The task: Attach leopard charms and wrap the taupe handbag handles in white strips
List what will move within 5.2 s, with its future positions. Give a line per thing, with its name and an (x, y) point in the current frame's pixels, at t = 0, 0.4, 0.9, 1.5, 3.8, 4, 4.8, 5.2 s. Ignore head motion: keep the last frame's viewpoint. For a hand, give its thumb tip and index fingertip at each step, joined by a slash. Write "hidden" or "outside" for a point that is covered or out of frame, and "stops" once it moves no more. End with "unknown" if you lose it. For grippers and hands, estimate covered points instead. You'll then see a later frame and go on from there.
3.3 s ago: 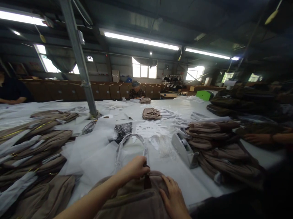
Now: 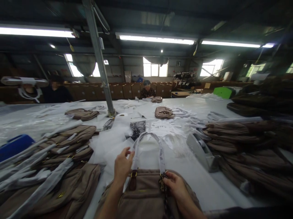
leopard charm: (164, 189) (163, 187) (163, 186) (163, 186) hidden hidden (172, 194) (171, 195)
white foam wrapping sheet: (112, 153) (112, 153) (115, 141) (116, 139) (183, 202) (189, 204) (179, 201) (177, 198)
left hand: (133, 152)/(131, 149) (124, 151)/(122, 148) (123, 148)/(121, 147) (121, 144)/(120, 144) (163, 193)/(170, 189) (163, 185)/(170, 181) (166, 197)/(173, 191) (166, 191)/(174, 187)

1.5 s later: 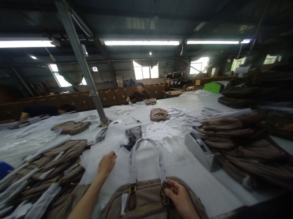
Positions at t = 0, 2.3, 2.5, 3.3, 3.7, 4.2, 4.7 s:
leopard charm: (165, 196) hidden hidden (175, 206) (175, 207) (173, 206) (173, 213)
white foam wrapping sheet: (102, 158) outside outside outside outside outside outside
left hand: (115, 155)/(115, 156) (165, 207)/(173, 199) (165, 197)/(172, 190) (169, 210)/(176, 201) (169, 203)/(177, 196) (170, 190)/(177, 195) (175, 197)/(175, 195)

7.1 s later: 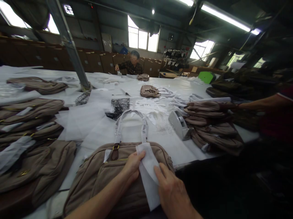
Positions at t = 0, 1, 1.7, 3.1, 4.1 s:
leopard charm: hidden (142, 173) (145, 164) (145, 163) hidden
white foam wrapping sheet: (150, 175) (140, 173) (146, 172) (150, 169) (145, 170)

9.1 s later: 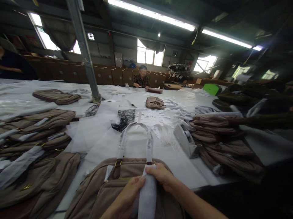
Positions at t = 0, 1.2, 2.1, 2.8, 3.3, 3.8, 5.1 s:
white foam wrapping sheet: (147, 192) (147, 190) (150, 189) (150, 187) (155, 195) (156, 195) (155, 198)
left hand: (150, 176)/(153, 181) (149, 175)/(153, 180) (150, 174)/(154, 180) (150, 175)/(150, 175) (151, 176)/(151, 176) (152, 180)/(153, 177) (155, 184)/(157, 175)
right hand: (145, 169)/(147, 173) (150, 173)/(153, 177) (150, 170)/(150, 178) (147, 195)/(153, 169) (160, 174)/(156, 181) unknown

